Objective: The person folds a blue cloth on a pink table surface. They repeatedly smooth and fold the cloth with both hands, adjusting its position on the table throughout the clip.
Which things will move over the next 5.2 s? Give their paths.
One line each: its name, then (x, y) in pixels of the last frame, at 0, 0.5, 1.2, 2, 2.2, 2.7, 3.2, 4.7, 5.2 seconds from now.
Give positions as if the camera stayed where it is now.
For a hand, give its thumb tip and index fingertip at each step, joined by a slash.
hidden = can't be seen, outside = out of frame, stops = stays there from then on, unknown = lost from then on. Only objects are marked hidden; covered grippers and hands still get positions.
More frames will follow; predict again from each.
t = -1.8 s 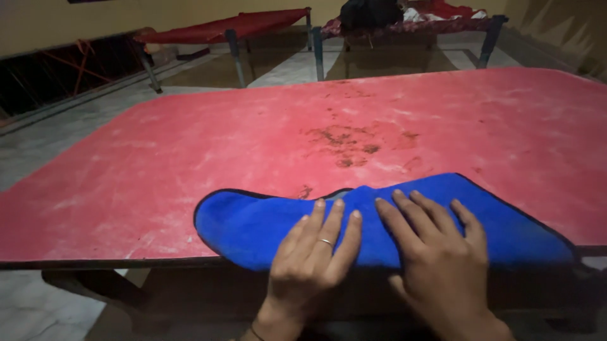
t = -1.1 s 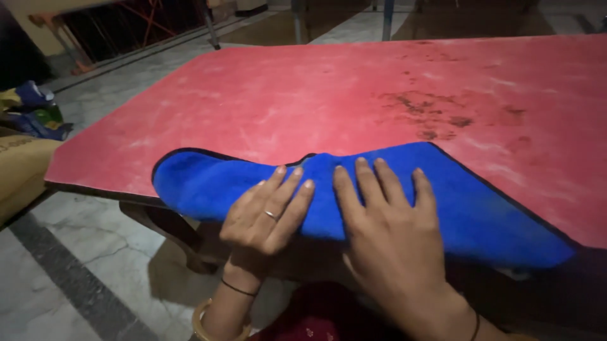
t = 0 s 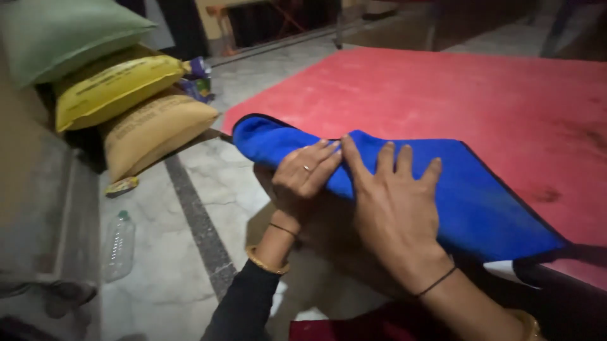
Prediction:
blue cloth with black trim: (365, 170) (342, 163) (422, 183) outside outside outside outside outside outside
left hand: (330, 164)/(339, 149) (311, 162)/(317, 146) (404, 219)/(413, 154) (604, 245)/outside outside outside outside outside outside
right hand: (370, 190)/(348, 131) (347, 187)/(331, 136) (422, 230)/(426, 148) (584, 269)/outside outside outside outside outside outside

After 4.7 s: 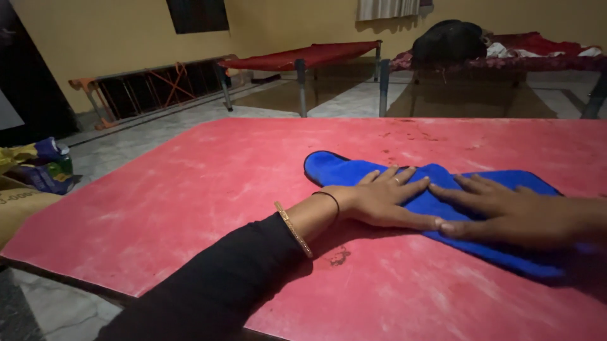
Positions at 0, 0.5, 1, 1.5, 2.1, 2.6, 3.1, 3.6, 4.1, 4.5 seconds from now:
blue cloth with black trim: (432, 201) (444, 176) (432, 186) (411, 215) (453, 209) (482, 214) (498, 209) (499, 212) (521, 212) (554, 204)
left hand: (433, 228)/(426, 180) (436, 186)/(430, 166) (414, 174)/(399, 182) (403, 191)/(390, 191) (446, 223)/(445, 184) (482, 236)/(462, 190) (497, 221)/(480, 182) (486, 206)/(491, 185) (512, 228)/(502, 190) (558, 226)/(547, 194)
right hand: (450, 233)/(446, 188) (454, 200)/(441, 174) (440, 209)/(423, 179) (418, 253)/(414, 222) (450, 234)/(448, 193) (485, 246)/(477, 203) (506, 228)/(494, 183) (504, 228)/(499, 185) (515, 238)/(516, 194) (568, 254)/(547, 212)

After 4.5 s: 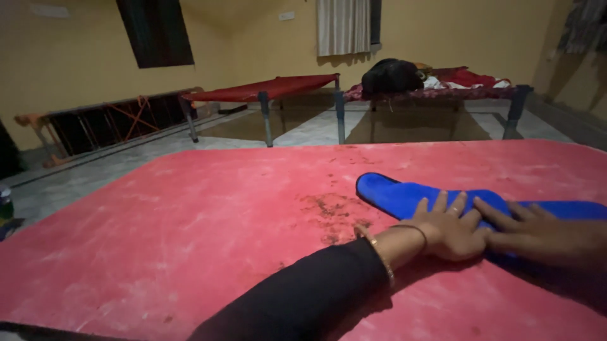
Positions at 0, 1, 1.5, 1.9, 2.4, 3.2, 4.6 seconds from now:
blue cloth with black trim: (486, 216) outside outside outside outside outside outside
left hand: (488, 234)/(479, 208) outside outside outside outside outside outside
right hand: (501, 259)/(483, 223) outside outside outside outside outside outside

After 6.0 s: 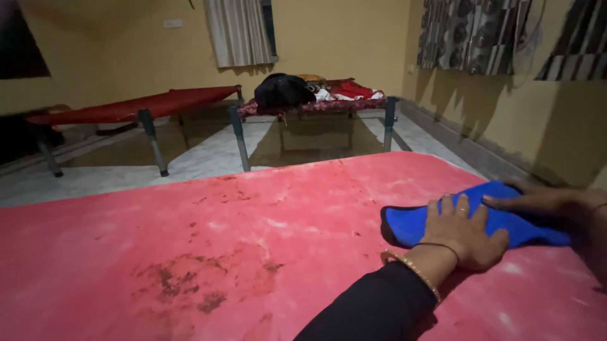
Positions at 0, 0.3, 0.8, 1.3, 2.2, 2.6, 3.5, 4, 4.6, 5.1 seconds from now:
blue cloth with black trim: (484, 216) (459, 202) (435, 205) (420, 194) (356, 184) (331, 190) (252, 197) (214, 226) (181, 232) (165, 295)
left hand: (504, 234)/(479, 202) (485, 219)/(455, 192) (450, 229)/(435, 199) (430, 211)/(408, 184) (354, 198)/(344, 179) (338, 207)/(318, 183) (248, 215)/(238, 190) (197, 261)/(201, 224) (174, 257)/(171, 235) (114, 334)/(128, 279)
right hand: (484, 198)/(496, 190) (472, 196)/(464, 180) (449, 204)/(450, 185) (433, 188)/(422, 173) (384, 185)/(367, 179) (354, 197)/(338, 191) (283, 202)/(265, 198) (250, 234)/(225, 224) (189, 238)/(181, 199) (205, 282)/(200, 258)

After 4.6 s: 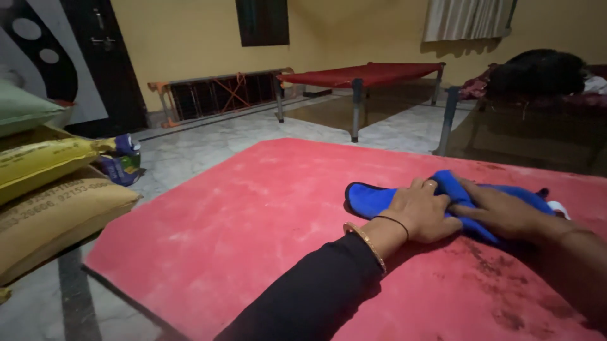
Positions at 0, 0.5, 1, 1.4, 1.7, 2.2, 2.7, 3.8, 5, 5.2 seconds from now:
blue cloth with black trim: (453, 204) (455, 253) (459, 236) (491, 242) (483, 243) (501, 248) (514, 236) (513, 249) (486, 251) (483, 236)
left hand: (459, 224)/(446, 204) (441, 266)/(443, 228) (431, 245)/(441, 216) (464, 275)/(474, 239) (461, 274)/(472, 227) (470, 283)/(474, 221) (478, 288)/(477, 224) (481, 285)/(473, 220) (479, 240)/(442, 236) (462, 259)/(442, 236)
right hand: (456, 212)/(449, 174) (484, 258)/(470, 234) (479, 259)/(466, 212) (524, 262)/(504, 220) (488, 280)/(498, 241) (488, 269)/(492, 226) (519, 256)/(521, 225) (492, 254)/(503, 226) (474, 270)/(465, 241) (482, 244)/(492, 214)

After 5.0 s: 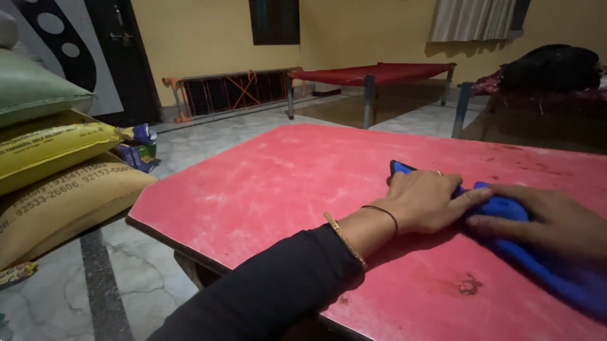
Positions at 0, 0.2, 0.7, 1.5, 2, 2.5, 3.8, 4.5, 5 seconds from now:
blue cloth with black trim: (493, 210) (490, 200) (492, 197) (499, 205) (490, 212) (466, 213) (453, 199) (450, 198) (432, 188)
left hand: (486, 197)/(452, 200) (471, 215)/(453, 200) (463, 216)/(444, 200) (455, 195)/(442, 198) (478, 185)/(445, 196) (473, 182)/(439, 192) (442, 180)/(414, 180) (428, 201)/(428, 191) (414, 203)/(406, 186)
right hand: (482, 227)/(473, 206) (490, 208)/(499, 185) (481, 207)/(493, 205) (486, 220)/(485, 202) (464, 226)/(452, 195) (446, 213)/(446, 195) (440, 214)/(444, 184) (435, 218)/(432, 190) (419, 208)/(416, 177)

